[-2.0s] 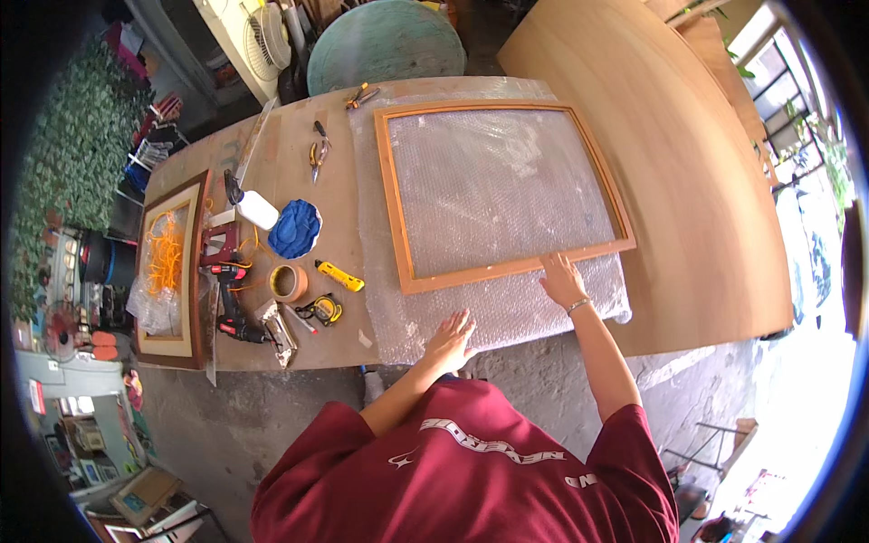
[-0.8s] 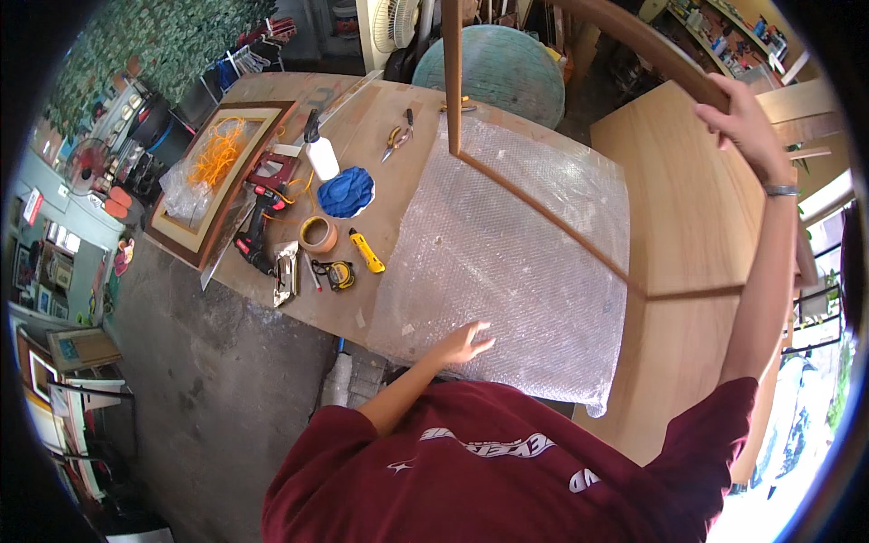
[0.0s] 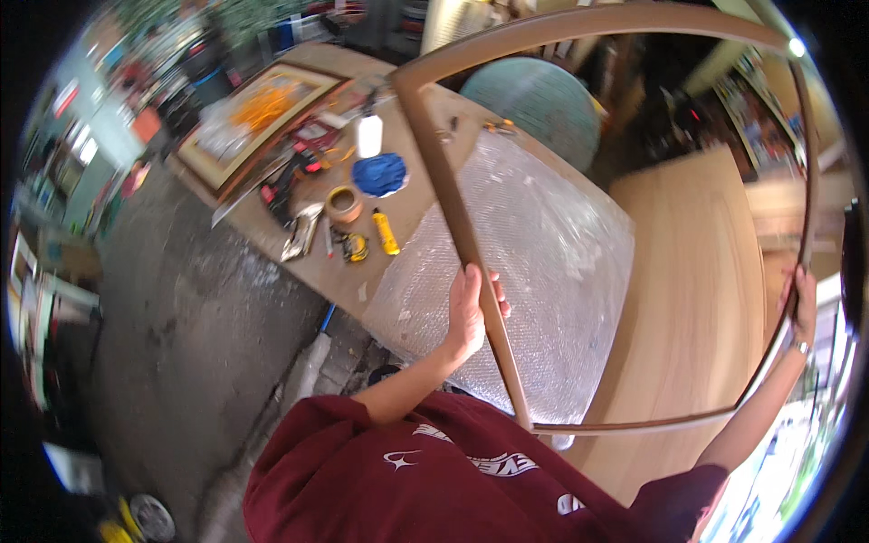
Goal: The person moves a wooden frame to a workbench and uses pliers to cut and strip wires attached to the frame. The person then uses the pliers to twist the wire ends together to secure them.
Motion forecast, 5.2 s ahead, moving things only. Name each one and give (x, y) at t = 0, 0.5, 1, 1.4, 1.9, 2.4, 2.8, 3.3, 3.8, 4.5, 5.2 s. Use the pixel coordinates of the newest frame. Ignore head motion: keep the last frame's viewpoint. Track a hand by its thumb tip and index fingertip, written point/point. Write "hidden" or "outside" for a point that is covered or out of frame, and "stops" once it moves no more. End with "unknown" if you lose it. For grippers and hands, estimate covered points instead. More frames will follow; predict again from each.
thin light-brown wooden frame: (625, 224) (403, 367) (104, 454) (87, 438) (60, 369) (44, 346) (37, 329) (32, 273) (27, 247) (40, 234) (55, 240)
left hand: (467, 264)/(494, 278) (192, 370)/(231, 363) (144, 523)/(156, 515) (126, 521)/(139, 520) (81, 449)/(91, 452) (56, 409)/(64, 411) unknown
right hand: (800, 267)/(790, 273) (722, 199)/(703, 197) (218, 254)/(233, 267) (153, 297)/(161, 307) (122, 270)/(128, 276) (91, 257)/(96, 262) (84, 249)/(89, 252) (80, 226)/(93, 223) (42, 225)/(42, 229) (45, 232)/(47, 231) (57, 246)/(61, 245)

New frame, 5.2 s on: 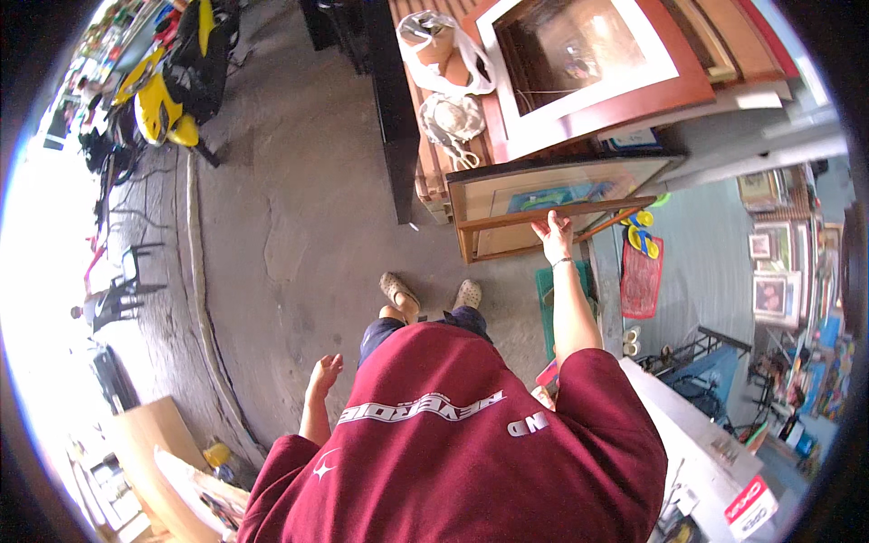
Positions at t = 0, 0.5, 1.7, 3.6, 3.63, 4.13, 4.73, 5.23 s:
thin light-brown wooden frame: (550, 228) (547, 215) (529, 231) stops
wide brown and cream picture frame: outside outside outside outside outside outside (285, 529) (278, 538)
left hand: (339, 354)/(341, 362) (373, 401)/(378, 408) (333, 388)/(340, 392) (270, 478)/(272, 474) (269, 480)/(271, 475) (290, 522)/(296, 521) (311, 532)/(318, 524) outside/(305, 539)
right hand: (552, 209)/(557, 211) (546, 194)/(553, 199) (416, 314)/(426, 314) (214, 377)/(216, 369) (212, 379)/(214, 372) (218, 484)/(219, 481) (244, 508)/(241, 498) (238, 515)/(234, 506)

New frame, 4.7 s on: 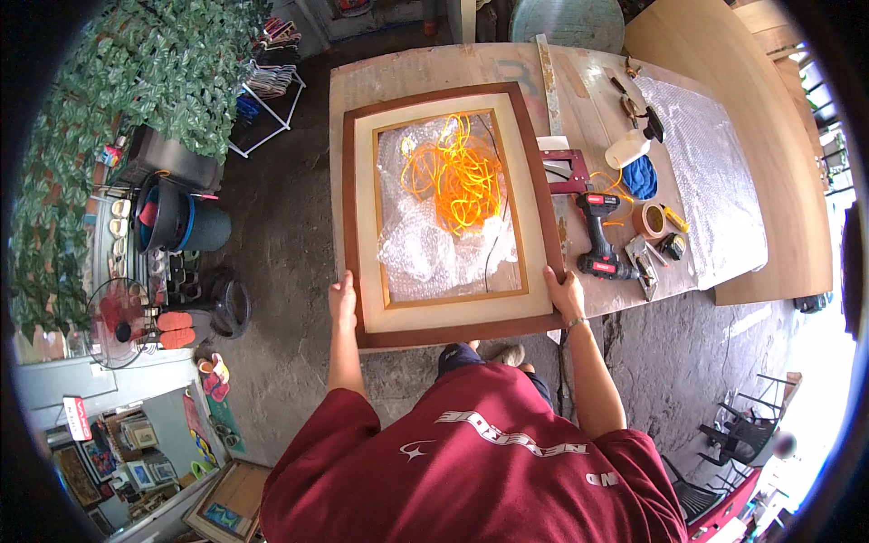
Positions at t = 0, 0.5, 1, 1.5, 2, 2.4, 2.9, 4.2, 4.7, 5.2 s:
wide brown and cream picture frame: (448, 210) (447, 203) (479, 161) (717, 227) (768, 375) (783, 386) (792, 394) (718, 207) (714, 201) (714, 201)
thin black hanging wire: (505, 204) (498, 198) (559, 172) (760, 278) (762, 419) (778, 420) (793, 420) (741, 206) (740, 191) (740, 191)
left hand: (349, 269)/(348, 280) (325, 264)/(335, 280) (320, 277)/(335, 271) (520, 291)/(508, 243) (749, 322)/(747, 288) (768, 288)/(770, 288) (766, 335)/(754, 345) (687, 216)/(681, 229) (690, 252)/(683, 256) (681, 287)/(675, 291)
right hand: (543, 267)/(559, 274) (550, 270)/(565, 283) (628, 292)/(624, 303) (722, 403)/(718, 383) (742, 465)/(741, 450) (751, 500)/(764, 483) unknown

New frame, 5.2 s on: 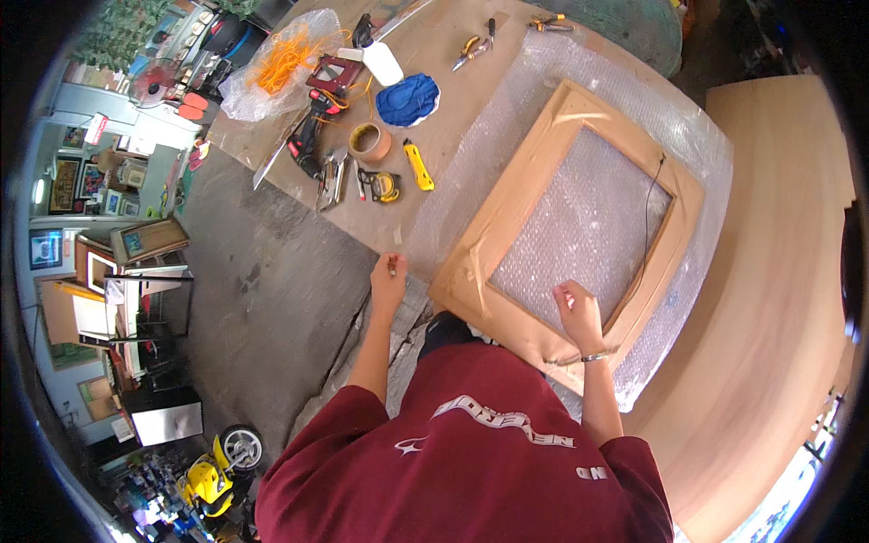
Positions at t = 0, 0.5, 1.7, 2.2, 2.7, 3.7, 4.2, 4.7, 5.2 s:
wide brown and cream picture frame: (577, 231) (577, 231) (577, 231) (577, 231) (577, 231) (564, 262) stops
orange and black cutting pliers: (550, 23) (550, 23) hidden (583, 325) (532, 368) (535, 355) (571, 356) (498, 339) (504, 327)
left hand: (402, 255)/(399, 257) (467, 240)/(469, 233) (464, 256)/(469, 247) (459, 231)/(459, 228) (480, 267)/(481, 266) (509, 258)/(510, 256) (511, 258)/(511, 260) (488, 293)/(472, 300) (485, 252)/(490, 260)
right hand: (557, 288)/(559, 289) (498, 121)/(504, 123) (571, 16)/(579, 18) (576, 328)/(576, 316) (527, 374)/(534, 385) (531, 355)/(534, 369) (558, 357)/(547, 374) (490, 341)/(500, 350) (499, 327)/(506, 336)

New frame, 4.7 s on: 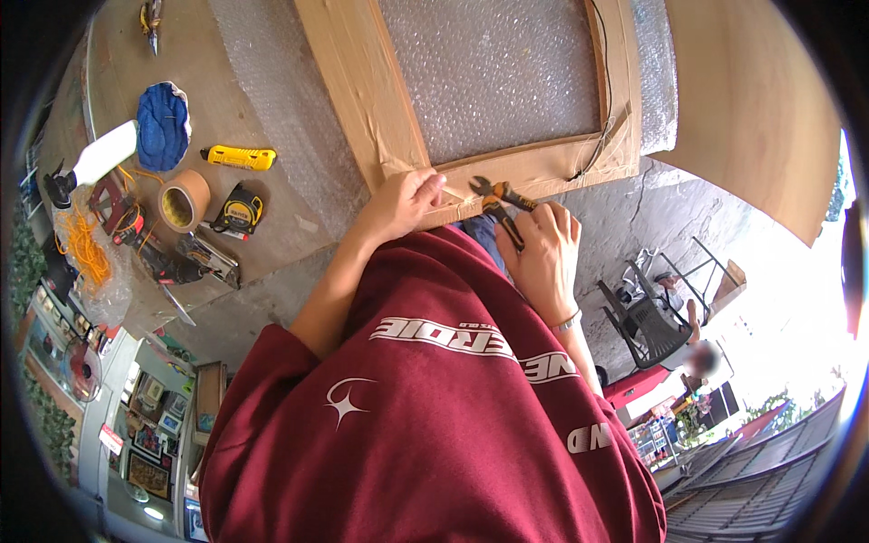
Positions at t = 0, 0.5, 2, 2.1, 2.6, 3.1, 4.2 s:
orange and black cutting pliers: (500, 204) (491, 181) (657, 188) (668, 181) (655, 171) (635, 176) (593, 185)
thin black hanging wire: (607, 75) (607, 75) (607, 75) (607, 75) (568, 68) (514, 72) (519, 90)
left hand: (444, 178)/(436, 198) (394, 142)/(408, 144) (542, 147)/(554, 154) (548, 136)/(555, 139) (560, 147)/(547, 159) (507, 146)/(506, 167) (551, 156)/(521, 173)
right hand: (499, 229)/(517, 227) (490, 198)/(507, 199) (655, 209)/(667, 213) (666, 201)/(677, 204) (660, 186)/(668, 188) (641, 191)/(650, 191) (599, 206)/(609, 198)

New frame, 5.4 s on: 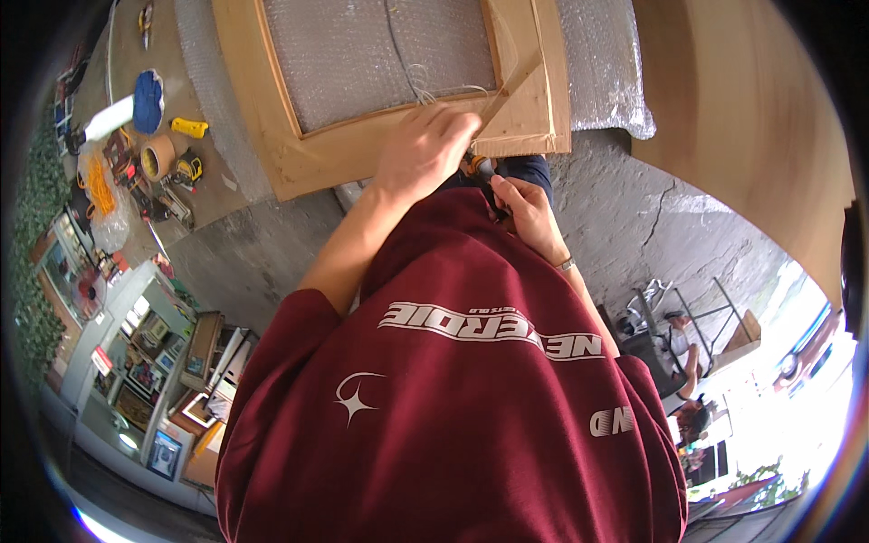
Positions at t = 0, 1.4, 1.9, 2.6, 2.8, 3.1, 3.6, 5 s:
orange and black cutting pliers: (485, 174) (470, 178) (462, 175) (471, 175) (468, 173) (472, 175) (471, 164) (477, 175)
thin black hanging wire: (399, 54) (392, 39) (393, 45) (378, 46) (375, 47) (373, 45) (367, 35) (396, 26)
left hand: (473, 129)/(467, 120) (450, 88)/(431, 105) (447, 100)/(429, 114) (455, 94)/(437, 107) (457, 94)/(439, 107) (461, 96)/(442, 109) (452, 87)/(436, 103) (435, 139)/(438, 133)
right hand: (496, 179)/(499, 209) (466, 207)/(484, 199) (456, 205)/(477, 206) (460, 194)/(495, 184) (453, 193)/(491, 188) (457, 189)/(487, 192) (471, 187)/(495, 178) (481, 206)/(499, 201)

